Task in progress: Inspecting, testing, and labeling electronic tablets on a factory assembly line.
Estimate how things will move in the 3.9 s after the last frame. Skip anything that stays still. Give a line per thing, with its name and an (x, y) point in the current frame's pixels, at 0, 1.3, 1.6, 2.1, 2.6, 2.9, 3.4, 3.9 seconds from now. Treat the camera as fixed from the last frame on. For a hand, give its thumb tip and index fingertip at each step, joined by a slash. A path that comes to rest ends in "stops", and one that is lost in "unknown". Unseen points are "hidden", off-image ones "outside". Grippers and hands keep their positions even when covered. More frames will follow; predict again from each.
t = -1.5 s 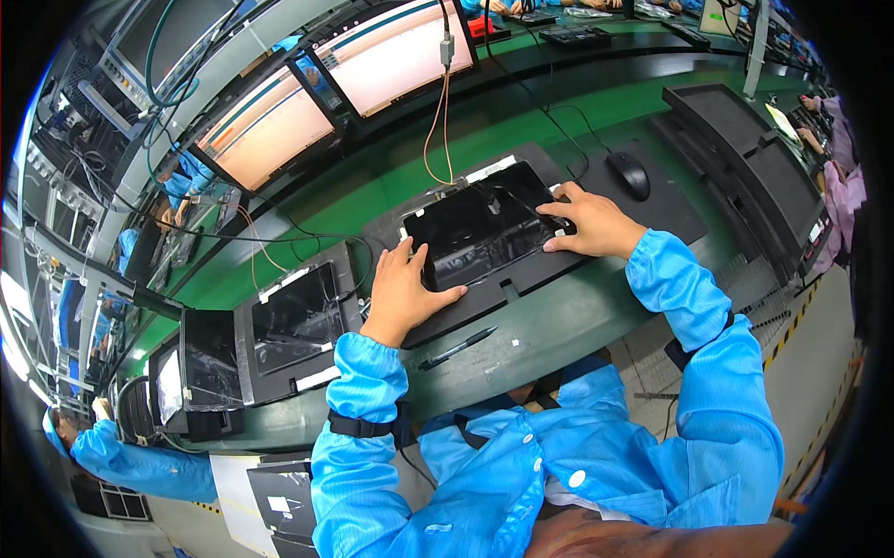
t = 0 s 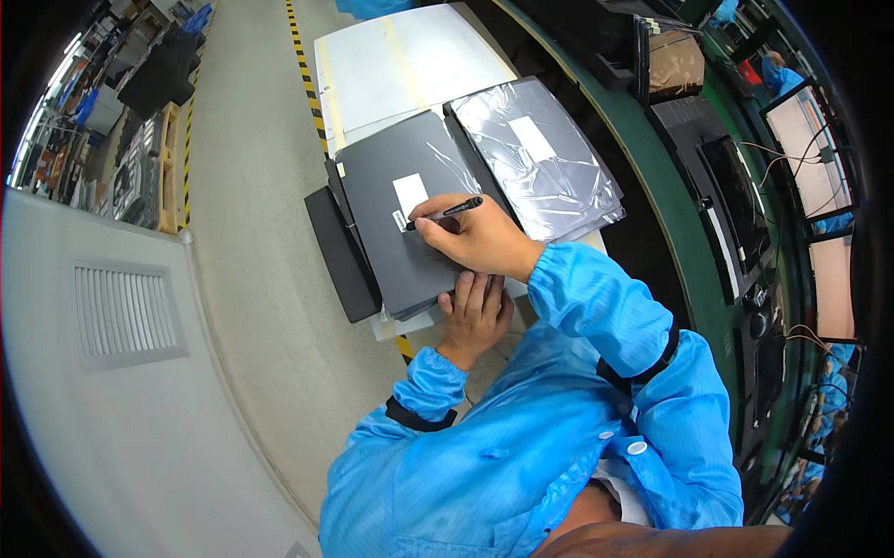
black pen: (447, 212) (684, 466) (688, 476) outside (716, 523) (691, 301) (639, 262) (730, 340)
black foam tray: hidden hidden hidden (725, 548) (792, 418) (777, 313) (628, 218) (700, 284)
left hand: (504, 293)/(491, 270) (530, 244)/(541, 206) (527, 243)/(528, 199) (641, 365)/(651, 363) (667, 418)/(681, 416) (657, 400)/(699, 386) (515, 268)/(490, 193) (713, 277)/(739, 246)
right hand: (422, 224)/(419, 218) (681, 457)/(697, 456) (685, 466)/(701, 466) (711, 554)/outside (722, 509)/(735, 510) (681, 349)/(688, 339) (637, 273)/(650, 253) (721, 351)/(739, 343)

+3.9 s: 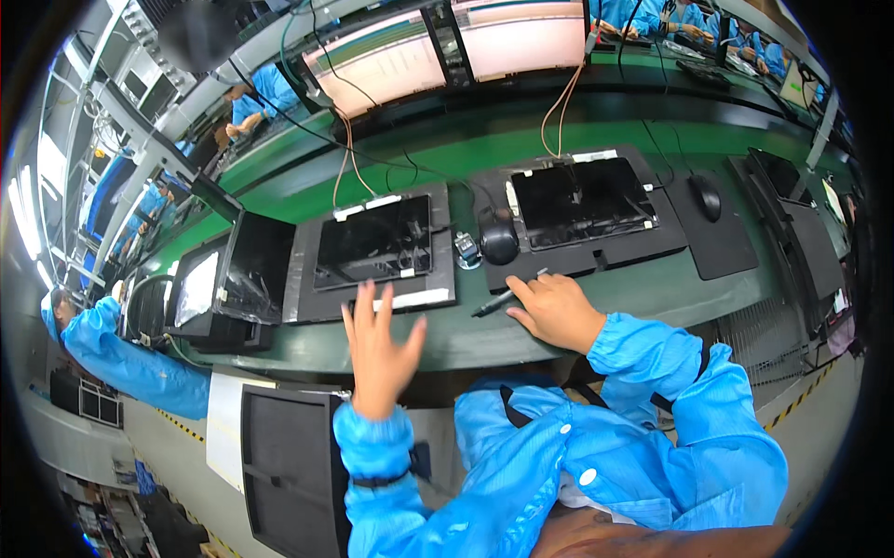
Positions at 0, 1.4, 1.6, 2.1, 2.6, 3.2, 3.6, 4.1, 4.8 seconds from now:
black tablet in protective film: (373, 243) (292, 438) (289, 436) stops
black tablet in protective film: hidden hidden hidden (794, 176) (787, 176) (583, 246) (401, 382) (430, 395) (444, 401)
black pen: (508, 294) (523, 323) stops
black cable with plug: (468, 195) hidden hidden hidden hidden hidden (449, 187) (451, 332) (420, 223)
left hand: (419, 325)/(389, 290) (253, 452)/(256, 444) (255, 449)/(260, 444) (262, 417)/(258, 405) (510, 335)/(510, 319) (416, 266)/(491, 243) (373, 404)/(368, 378) (428, 429)/(422, 423) (440, 420)/(430, 414)
right hand: (513, 313)/(514, 282) (488, 226)/(492, 204) (487, 231)/(487, 201) (649, 229)/(656, 222) (763, 195)/(775, 183) (635, 298)/(623, 293) (470, 224)/(465, 221) (475, 325)/(453, 326) (478, 337)/(463, 338)

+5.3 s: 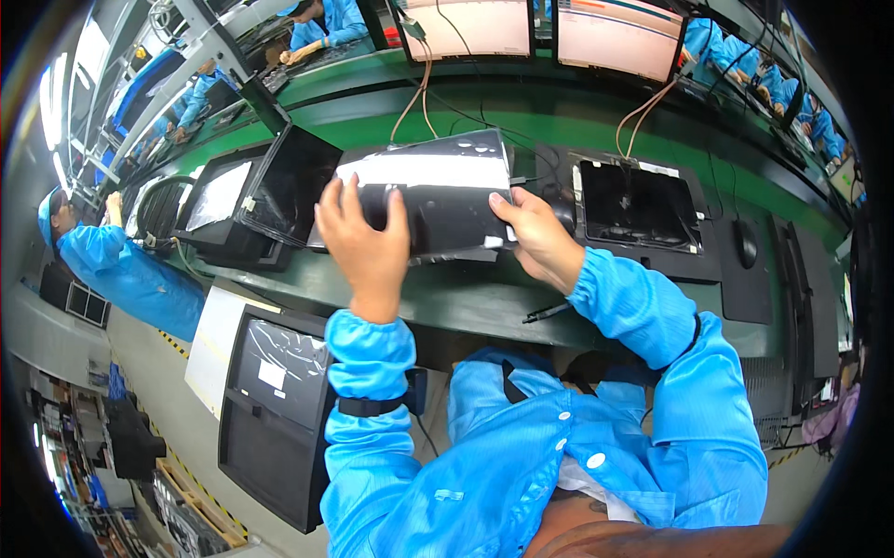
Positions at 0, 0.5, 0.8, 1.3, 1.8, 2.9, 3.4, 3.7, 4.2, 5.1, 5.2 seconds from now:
black pen: (548, 311) (548, 311) (554, 310) (500, 297) (297, 360) (578, 282) stops
black foam tray: (814, 300) (814, 300) (814, 300) (814, 300) (814, 300) (814, 300) (839, 284) hidden (760, 445) (772, 391) (772, 391)
left hand: (394, 196)/(355, 175) (440, 229)/(389, 206) (430, 226)/(396, 209) (368, 374)/(337, 360) (340, 415)/(308, 405) (567, 312)/(565, 266) (565, 315)/(567, 268) (563, 312)/(564, 268) (574, 321)/(576, 287) (557, 309)/(561, 284) (557, 310)/(559, 284)
right hand: (492, 195)/(481, 193) (468, 184)/(467, 201) (569, 305)/(574, 287) (466, 327)/(459, 316) (282, 383)/(292, 382) (707, 325)/(726, 307) (824, 371)/(839, 358) unknown

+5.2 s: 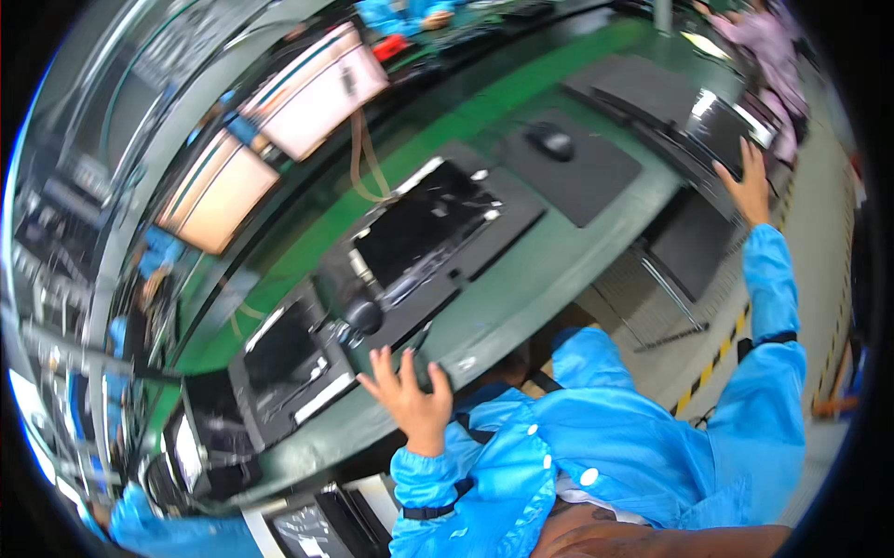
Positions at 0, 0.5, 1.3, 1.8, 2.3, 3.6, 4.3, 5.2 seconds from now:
black tablet in protective film: (423, 227) (423, 227) (423, 227) (423, 227) (423, 227) (423, 227) (424, 226) outside
black cable with plug: (496, 145) (496, 145) (496, 145) (496, 145) (496, 145) (496, 145) (476, 133) hidden
left hand: (430, 369)/(409, 353) (437, 365)/(414, 350) (430, 369)/(414, 355) (434, 378)/(431, 370) (428, 371)/(424, 366) (441, 369)/(434, 364) (466, 281)/(429, 244) outside
right hand: (722, 162)/(742, 139) (694, 143)/(707, 124) (677, 153)/(688, 121) (505, 203)/(501, 187) (512, 171)/(508, 163) (511, 175)/(507, 163) (488, 183)/(476, 174) (473, 213)/(448, 199)

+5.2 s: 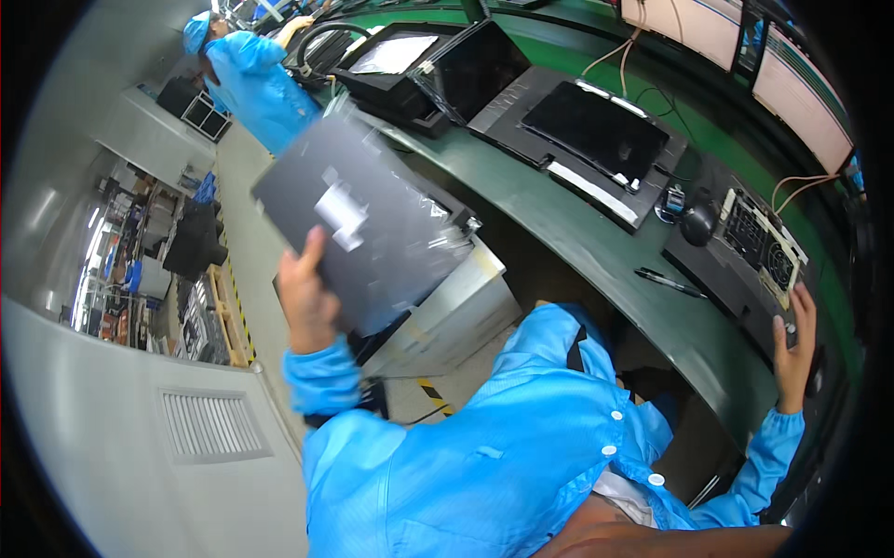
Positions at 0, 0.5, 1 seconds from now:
black tablet in protective film: (363, 223) (323, 290) hidden
left hand: (322, 236)/(322, 222) (300, 282)/(298, 274) (662, 304)/(669, 294)
right hand: (784, 319)/(793, 291) (801, 331)/(814, 317) (809, 364)/(825, 359)

